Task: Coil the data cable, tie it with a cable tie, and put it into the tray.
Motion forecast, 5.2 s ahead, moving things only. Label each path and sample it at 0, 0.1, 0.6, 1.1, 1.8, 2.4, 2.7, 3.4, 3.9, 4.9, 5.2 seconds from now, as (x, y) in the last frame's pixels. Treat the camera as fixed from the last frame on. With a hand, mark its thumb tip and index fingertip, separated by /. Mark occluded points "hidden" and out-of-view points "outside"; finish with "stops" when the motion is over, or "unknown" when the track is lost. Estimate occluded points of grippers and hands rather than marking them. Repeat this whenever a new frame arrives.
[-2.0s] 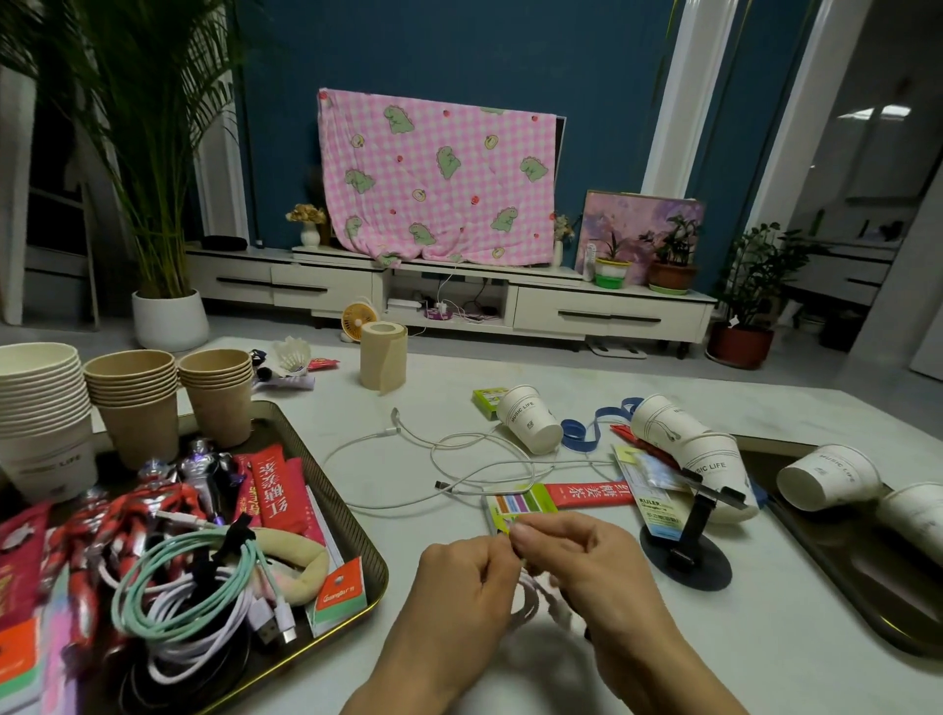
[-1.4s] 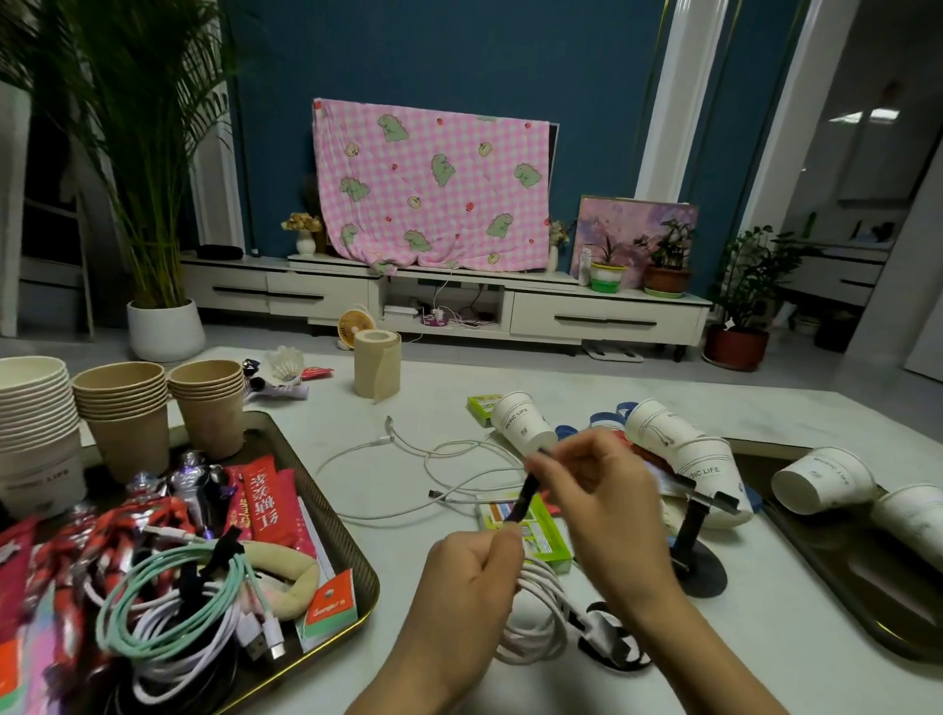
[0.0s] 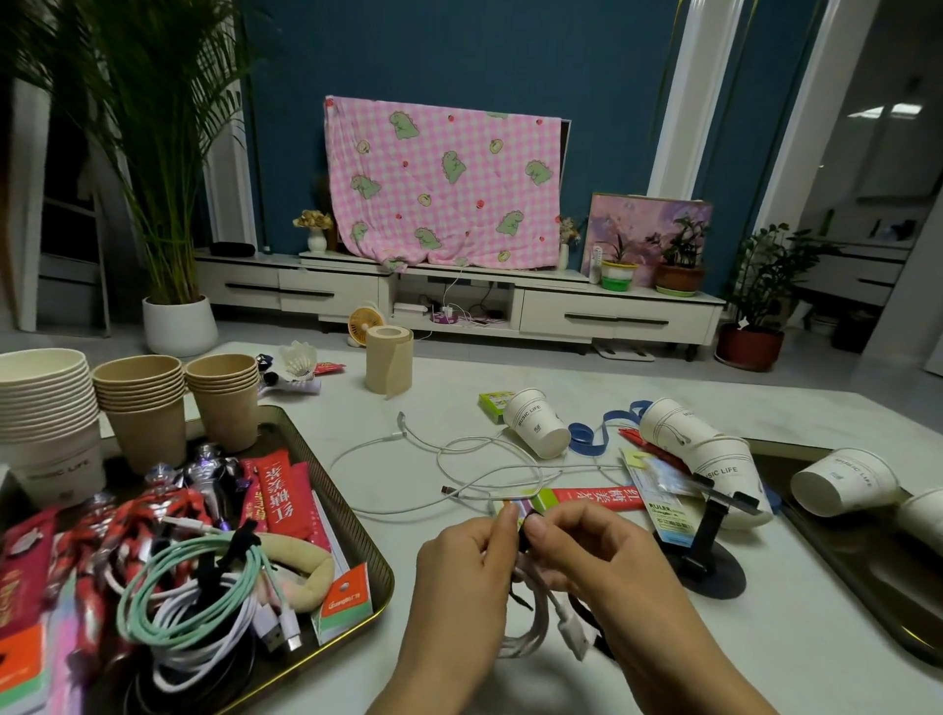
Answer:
pinkish-white data cable: (526, 612) (524, 605) (529, 621) (541, 619) (529, 607) (534, 634) (524, 606) (416, 551) (249, 495) (262, 487) (262, 487)
white data cable: (401, 506) (401, 506) (401, 506) (401, 506) (401, 506) (401, 506) (401, 506) (401, 506) (401, 506) (401, 506) (421, 493)
black cable tie: (523, 534) (518, 524) (527, 527) (537, 543) (518, 525) (529, 553) (526, 536) (353, 476) (233, 434) (276, 465) (286, 472)
left hand: (515, 498)/(523, 567) (501, 492)/(499, 576) (503, 494)/(526, 582) (533, 504)/(558, 552) (487, 489)/(514, 540) (503, 507)/(529, 562) (499, 485)/(517, 548) (381, 456)/(393, 509) (134, 411)/(186, 439) (264, 467)/(296, 451) (362, 500)/(389, 479)
right hand: (518, 527)/(515, 528) (522, 574)/(518, 510) (501, 569)/(502, 562) (533, 547)/(515, 529) (516, 539)/(511, 527) (518, 579)/(513, 551) (514, 557)/(511, 524) (370, 522)/(362, 500) (207, 447)/(188, 450) (315, 477)/(303, 471) (437, 495)/(419, 464)

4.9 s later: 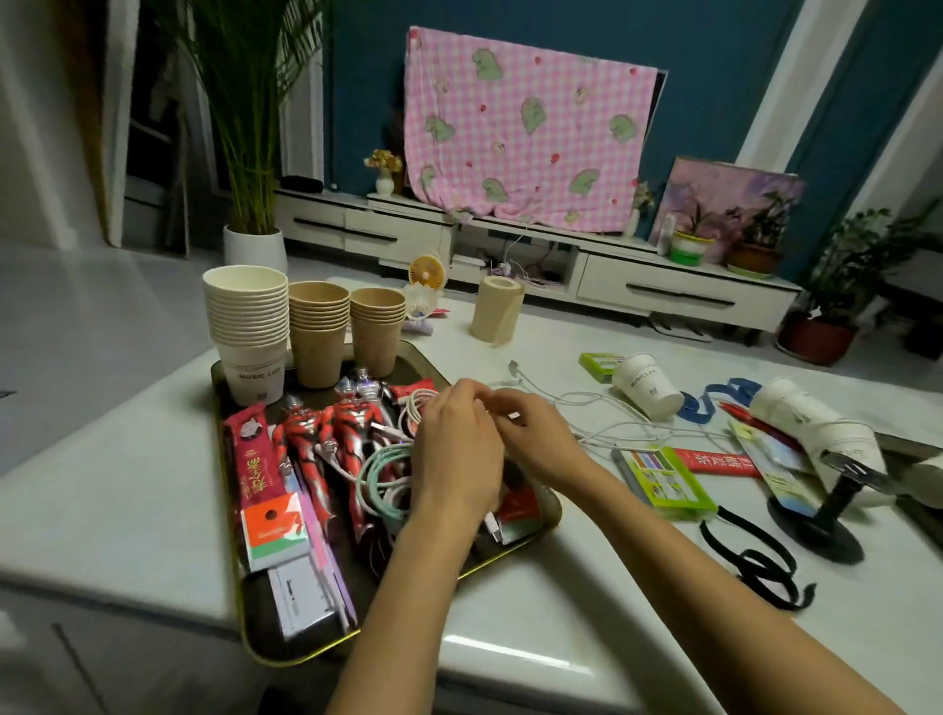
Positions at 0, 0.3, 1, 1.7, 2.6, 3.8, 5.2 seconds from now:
white data cable: (604, 439) (570, 436) (578, 426) (639, 447) (620, 446) (568, 440) (530, 372)
left hand: (466, 394)/(485, 384) (542, 433)/(561, 419) (534, 390)/(560, 404) (622, 427)/(655, 446) (578, 373)/(594, 389) (492, 371)/(489, 385) (452, 322)/(443, 363)
right hand: (485, 409)/(469, 402) (577, 440)/(556, 411) (589, 433)/(583, 430) (667, 397)/(668, 412) (612, 446)/(613, 466) (590, 487)/(587, 432) (589, 403)/(580, 399)

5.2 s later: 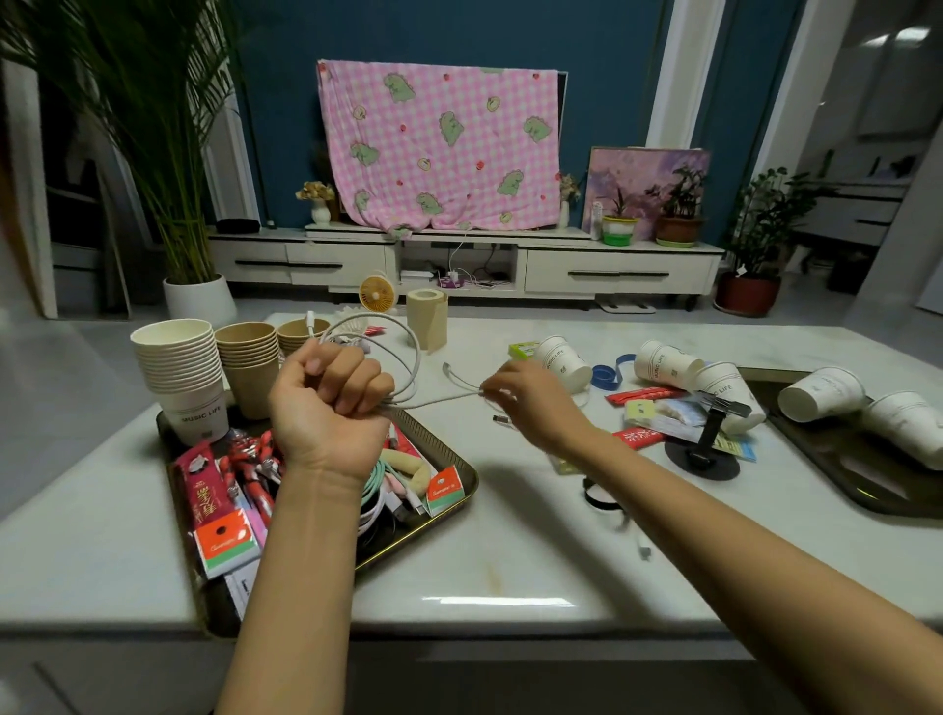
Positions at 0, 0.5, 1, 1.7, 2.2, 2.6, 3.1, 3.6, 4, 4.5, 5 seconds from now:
white data cable: (392, 369) (454, 393) (485, 403) (377, 401) (442, 418) (443, 424) (456, 427) (464, 431) (467, 453) (473, 463) (483, 430)
left hand: (326, 340)/(316, 373) (373, 348)/(388, 359) (447, 359)/(469, 368) (364, 371)/(381, 364) (409, 367)/(395, 384) (423, 382)/(468, 414) (418, 375)/(401, 403) (444, 376)/(433, 412) (457, 378)/(460, 423) (475, 397)/(482, 444) (464, 380)/(471, 399)
right hand: (485, 386)/(481, 385) (501, 346)/(500, 344) (511, 336)/(534, 335) (390, 419)/(390, 409) (454, 427)/(489, 433) (435, 389)/(440, 378) (488, 381)/(458, 401) (473, 391)/(466, 400) (480, 391)/(471, 400) (478, 381)/(478, 417) (512, 386)/(519, 386)

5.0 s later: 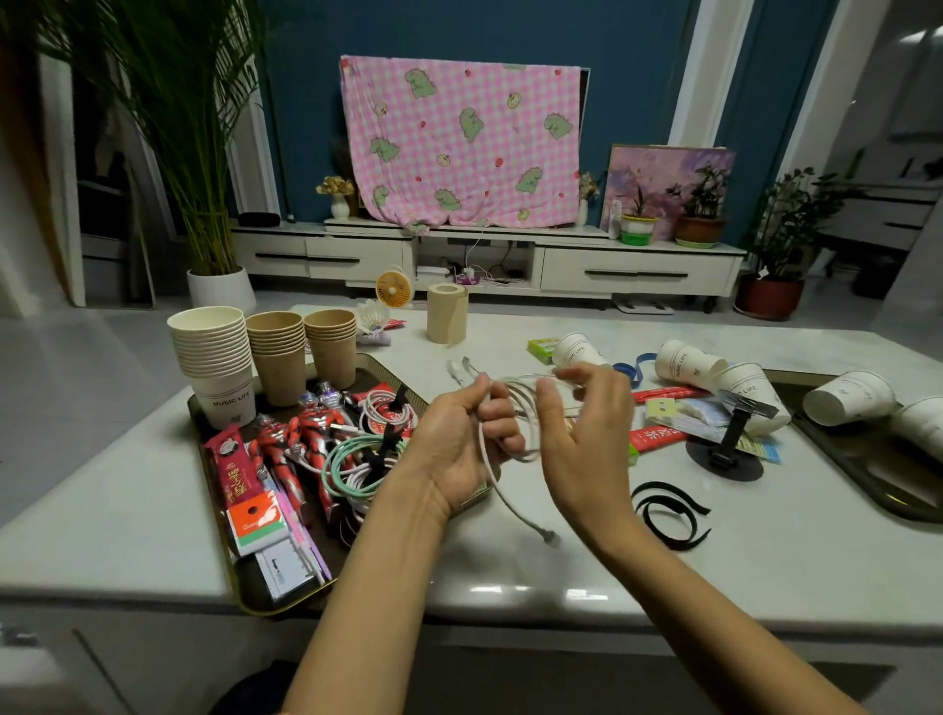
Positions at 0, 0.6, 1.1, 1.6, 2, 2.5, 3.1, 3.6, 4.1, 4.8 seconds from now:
white data cable: (511, 420) (500, 413) (535, 437) (551, 439) (564, 456) (582, 477) (542, 419) (530, 403) (563, 401) (573, 438)
left hand: (492, 371)/(500, 389) (472, 369)/(480, 385) (508, 385)/(494, 409) (517, 397)/(517, 427) (562, 421)/(572, 439) (567, 397)/(593, 429) (501, 360)/(522, 390) (468, 361)/(493, 386) (499, 361)/(531, 395) (515, 371)/(534, 423)
right hand: (542, 377)/(547, 378) (482, 481)/(483, 507) (540, 461)/(554, 451) (594, 400)/(569, 403) (587, 388)/(571, 406) (593, 388)/(572, 405) (619, 432)/(602, 451) (548, 439)/(537, 420) (543, 442)/(565, 423) (593, 432)/(575, 430)

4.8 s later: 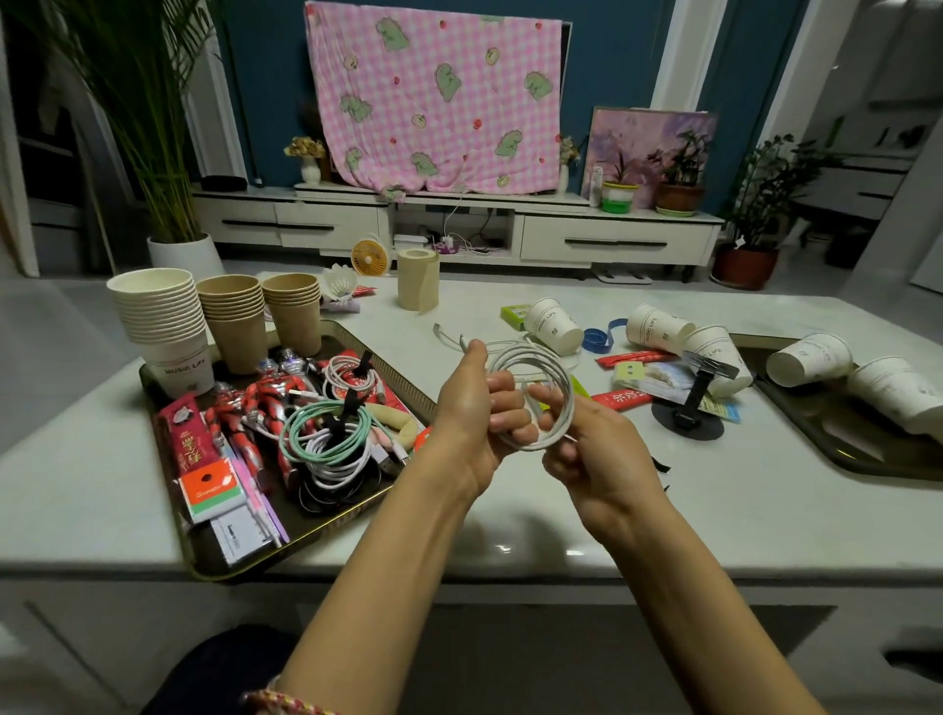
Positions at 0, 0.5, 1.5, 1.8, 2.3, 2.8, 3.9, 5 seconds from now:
white data cable: (530, 398) (533, 413) (538, 434) (537, 445) (537, 456) (547, 469) (553, 440) (553, 446)
black cable tie: (643, 459) (643, 459) (643, 459) (643, 459) (643, 459) (643, 459) (643, 459) (615, 443)
black cable tie: (643, 485) (643, 485) (643, 485) (643, 485) (643, 485) (643, 485) (643, 485) (624, 462)
left hand: (473, 332)/(489, 383) (513, 370)/(527, 384) (534, 391)/(565, 389) (525, 380)/(554, 400) (533, 385)/(544, 418) (540, 408)/(567, 428) (539, 386)/(545, 419) (535, 390)/(543, 423)
right hand: (552, 393)/(532, 391) (567, 376)/(561, 375) (569, 391)/(560, 385) (554, 397)/(549, 392) (550, 404)/(553, 368) (560, 415)/(558, 418) (615, 444)/(598, 429) (604, 428)/(612, 436)

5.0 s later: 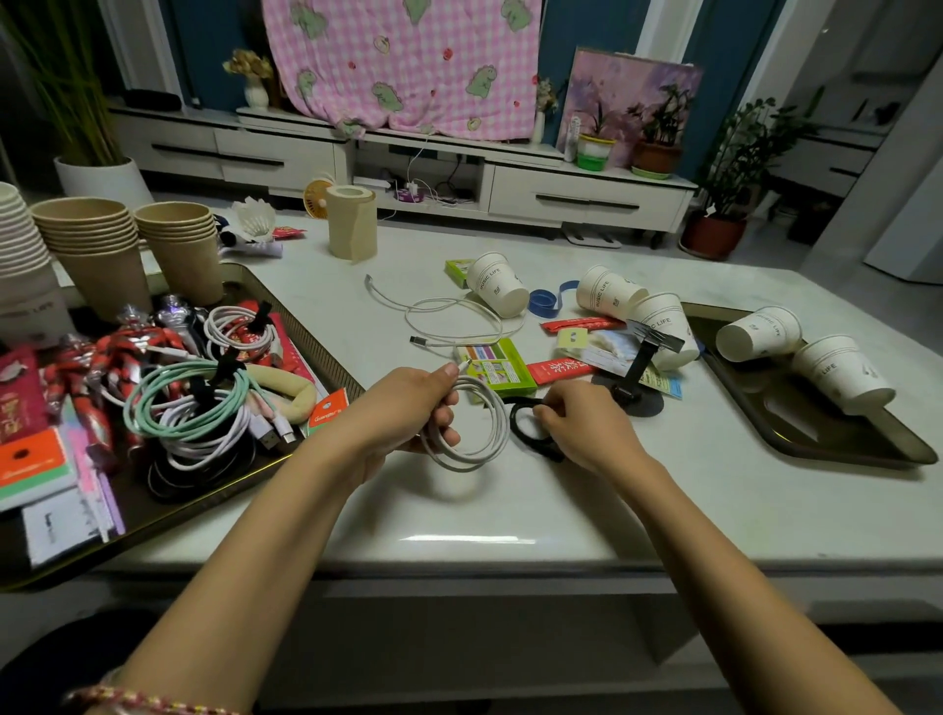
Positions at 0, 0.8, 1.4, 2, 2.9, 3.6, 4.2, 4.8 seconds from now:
white data cable: (467, 423) (503, 413) (490, 427) (451, 365) (442, 377) (412, 374) (414, 386) (465, 409)
black cable tie: (530, 425) (486, 422) (497, 418) (524, 386) (494, 416) (555, 424) (556, 418) (496, 407)
black cable tie: (542, 445) (513, 442) (483, 439) (479, 414) (457, 408) (456, 376) (434, 365) (370, 358)
left hand: (453, 357)/(457, 397) (488, 354)/(493, 393) (477, 369)/(479, 403) (422, 339)/(441, 352) (407, 345)/(421, 358) (388, 350)/(404, 357) (388, 328)/(402, 359) (438, 351)/(462, 376)
right hand: (536, 401)/(544, 410) (515, 353)/(490, 360) (530, 355)/(535, 339) (567, 348)/(571, 351) (512, 355)/(501, 373) (582, 350)/(575, 360) (563, 343)/(554, 353) (465, 338)/(453, 347)

